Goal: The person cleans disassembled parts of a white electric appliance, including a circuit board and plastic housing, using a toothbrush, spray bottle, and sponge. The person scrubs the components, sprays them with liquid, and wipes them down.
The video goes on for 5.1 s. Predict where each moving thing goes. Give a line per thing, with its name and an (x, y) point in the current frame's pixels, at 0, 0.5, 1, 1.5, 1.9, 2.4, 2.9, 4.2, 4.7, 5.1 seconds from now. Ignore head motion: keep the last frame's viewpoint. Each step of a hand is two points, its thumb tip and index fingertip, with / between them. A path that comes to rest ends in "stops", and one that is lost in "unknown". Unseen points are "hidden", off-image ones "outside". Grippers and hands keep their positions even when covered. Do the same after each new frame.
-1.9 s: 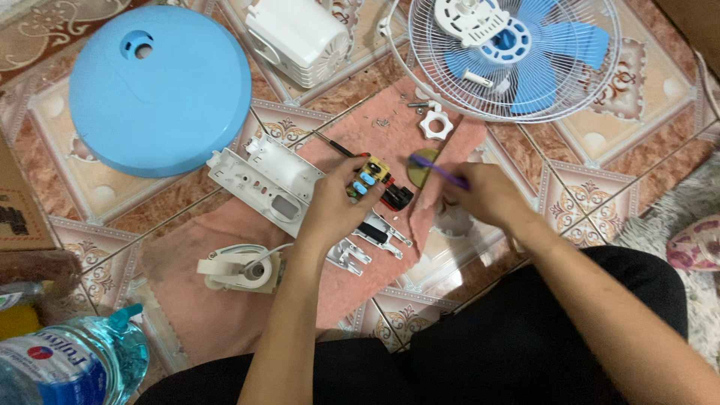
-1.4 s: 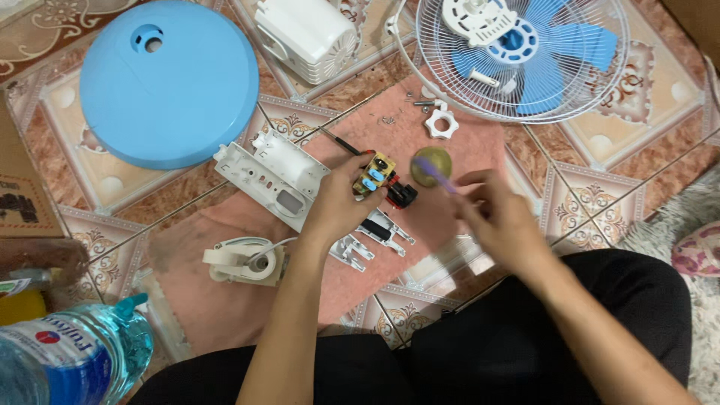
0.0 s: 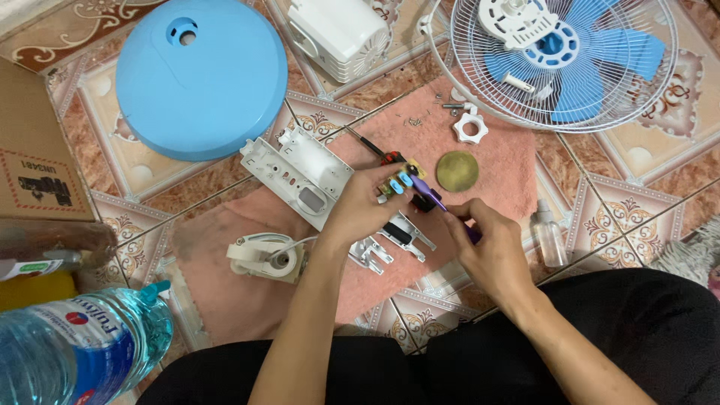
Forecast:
purple toothbrush: (448, 210) (453, 206) (426, 204) (440, 199) (442, 203) (467, 174) (451, 170) (401, 213) (367, 165) (460, 182)
circuit board with blue capacitors: (398, 181) (401, 173) (401, 173) (398, 172) (399, 175) (419, 190) (424, 197) (345, 167) (345, 166) (347, 159)
small square LED panel: hidden hidden hidden hidden hidden hidden hidden (358, 201) (366, 172) (367, 167)
left hand: (411, 200)/(410, 168) (406, 202)/(393, 157) (421, 208)/(403, 154) (410, 208)/(399, 152) (412, 210)/(399, 154) (422, 229)/(425, 171) (421, 234)/(432, 176) (356, 197)/(348, 166) (357, 159)/(347, 163) (354, 153)/(351, 157)
right hand: (445, 221)/(447, 217) (455, 217)/(456, 211) (430, 211)/(427, 205) (445, 207)/(438, 199) (442, 209)/(439, 203) (476, 181)/(472, 173) (450, 181)/(442, 174) (397, 246)/(405, 206) (370, 180)/(378, 169) (469, 188)/(472, 183)

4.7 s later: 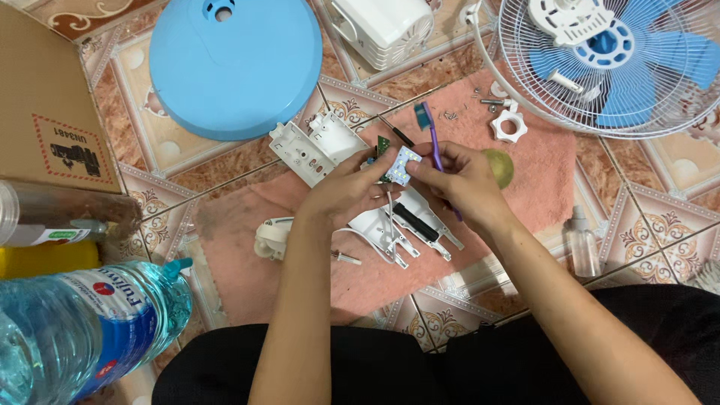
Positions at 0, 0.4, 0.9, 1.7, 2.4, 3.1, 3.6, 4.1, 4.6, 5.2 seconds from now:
purple toothbrush: (436, 158) (519, 184) (557, 223) (557, 223) (557, 223) (557, 223) (557, 223) (557, 223) (510, 211) (470, 200)
circuit board with blue capacitors: (381, 158) (385, 150) (375, 152) (375, 150) (378, 150) (398, 156) (407, 163) (387, 157) (391, 154) (394, 157)
small square LED panel: (403, 165) (404, 160) (402, 164) (408, 163) (412, 164) (410, 186) (415, 188) (419, 190) stops
small clear spray bottle: (583, 245) (583, 245) (587, 231) (481, 222) (451, 211) (510, 246) (478, 241) (542, 225) (601, 211) (601, 211)
left hand: (399, 152)/(381, 155) (396, 145)/(386, 148) (393, 152)/(392, 151) (404, 144)/(371, 149) (410, 147)/(372, 151) (408, 195)/(397, 148) (406, 207)/(407, 147) (407, 176)/(391, 147) (409, 175)/(376, 147) (410, 184)/(385, 144)
right hand: (408, 174)/(415, 163) (508, 190)/(510, 185) (583, 261)/(595, 213) (454, 228)/(472, 167) (431, 213)/(438, 173) (489, 235)/(484, 188) (461, 235)/(461, 200) (565, 210)/(582, 171) (512, 220)/(512, 209) (477, 204)/(476, 194)

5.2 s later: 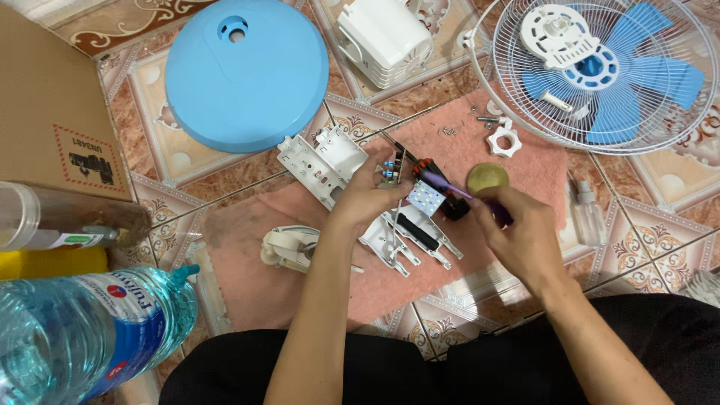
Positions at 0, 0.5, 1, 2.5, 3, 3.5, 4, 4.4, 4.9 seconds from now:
purple toothbrush: (468, 198) (465, 205) (454, 215) (447, 213) (422, 208) (427, 210) (407, 205) (409, 201) (419, 195)
circuit board with blue capacitors: (396, 166) (398, 168) (390, 165) (375, 165) (372, 163) (365, 165) (357, 168) (352, 169) (351, 166)
small square LED panel: (425, 198) (424, 202) (420, 197) (412, 187) (413, 181) (408, 175) (401, 170) (398, 168) (394, 166)
left hand: (412, 191)/(388, 155) (411, 197)/(383, 158) (398, 194)/(369, 150) (398, 193)/(365, 154) (399, 188)/(360, 156) (397, 185)/(353, 160) (393, 180)/(348, 161) (389, 179)/(342, 162) (386, 178)/(340, 160)
right hand: (474, 210)/(474, 201) (471, 219)/(471, 210) (462, 227)/(458, 218) (452, 236)/(452, 233) (426, 230)/(428, 228) (425, 223)/(427, 224) (413, 222)/(415, 219) (411, 215)/(413, 214) (425, 211)/(426, 210)

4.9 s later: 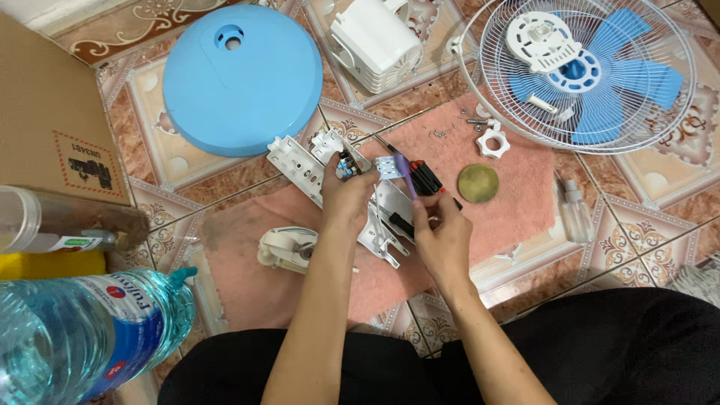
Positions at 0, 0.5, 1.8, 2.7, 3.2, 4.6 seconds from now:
purple toothbrush: (413, 194) (448, 205) (513, 235) stops
circuit board with blue capacitors: (347, 166) (343, 166) (325, 196) (322, 251) (316, 266) (292, 248)
small square LED panel: (389, 168) (388, 171) (368, 204) (363, 240) (357, 254) hidden
long white housing half with window: (317, 191) (317, 191) (317, 191) (317, 191) (317, 191) (323, 211)
cream fan motor assembly: (289, 250) (289, 250) (289, 250) (289, 250) (289, 250) (248, 234)
left hand: (381, 179)/(337, 162) (378, 182)/(331, 161) (356, 195)/(327, 176) (376, 342)/(374, 322) (297, 351)/(302, 320) (280, 244)/(225, 255)
right hand: (419, 209)/(420, 209) (454, 220)/(459, 217) (385, 212)/(380, 193) (376, 239)/(377, 226) (377, 256)/(367, 239) (357, 261)/(362, 235)

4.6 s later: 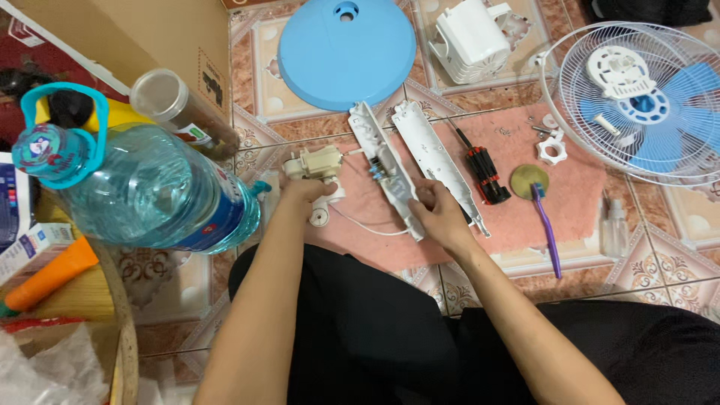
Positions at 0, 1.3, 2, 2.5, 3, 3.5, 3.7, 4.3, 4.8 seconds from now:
small clear spray bottle: (615, 231) (615, 231) (615, 231) (615, 231) (625, 217) (499, 200) (454, 223) (461, 193) (475, 147)
long white housing half with window: (385, 171) (430, 154) (436, 164) (429, 166) (412, 164) (414, 165) (414, 164) (419, 166) (421, 171)
left hand: (350, 179)/(297, 182) (392, 211)/(397, 205) (393, 219)/(398, 209) (425, 117)/(429, 151) (412, 109)/(434, 146) (405, 111)/(436, 150) (402, 111)/(435, 149) (410, 114)/(437, 151) (417, 115)/(439, 148)
right hand: (412, 208)/(418, 192) (421, 218)/(417, 190) (422, 230)/(419, 202) (410, 221)/(404, 195) (591, 217)/(642, 203) (488, 218)/(509, 175) (440, 241)/(436, 200) (446, 209)/(447, 177) (461, 167)/(470, 132)

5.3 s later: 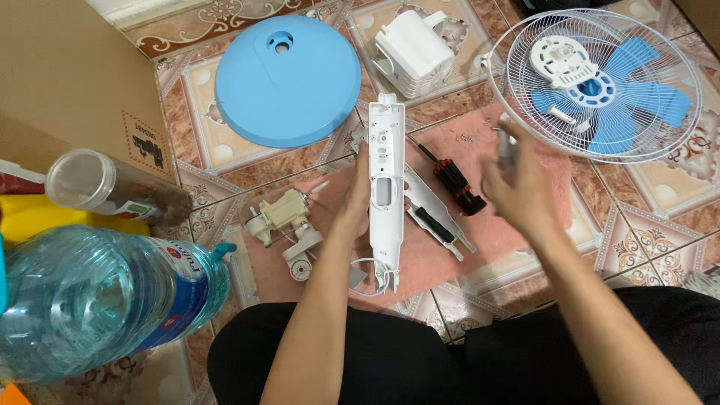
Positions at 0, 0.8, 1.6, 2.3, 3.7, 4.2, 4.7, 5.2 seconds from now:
purple toothbrush: (529, 230) (530, 229) (423, 233) (425, 251) (427, 201) (430, 201) (427, 209) (398, 240)
small clear spray bottle: (507, 154) (557, 223) stops
long white housing half with window: (385, 191) (384, 193) (384, 194) (368, 176) (388, 183) (388, 182) (381, 183) (360, 178)
left hand: (363, 146)/(400, 176) (359, 147)/(397, 179) (364, 149)/(400, 178) (332, 141)/(375, 164) (365, 147)/(396, 169) (366, 146)/(395, 167) (352, 149)/(388, 167) (309, 165)/(344, 181)
right hand: (480, 169)/(494, 130) (524, 234)/(529, 227) (432, 244)/(432, 242) (426, 266)/(428, 262) (435, 210)/(435, 205) (438, 212)/(438, 208) (435, 217)/(435, 215) (399, 255)/(400, 251)

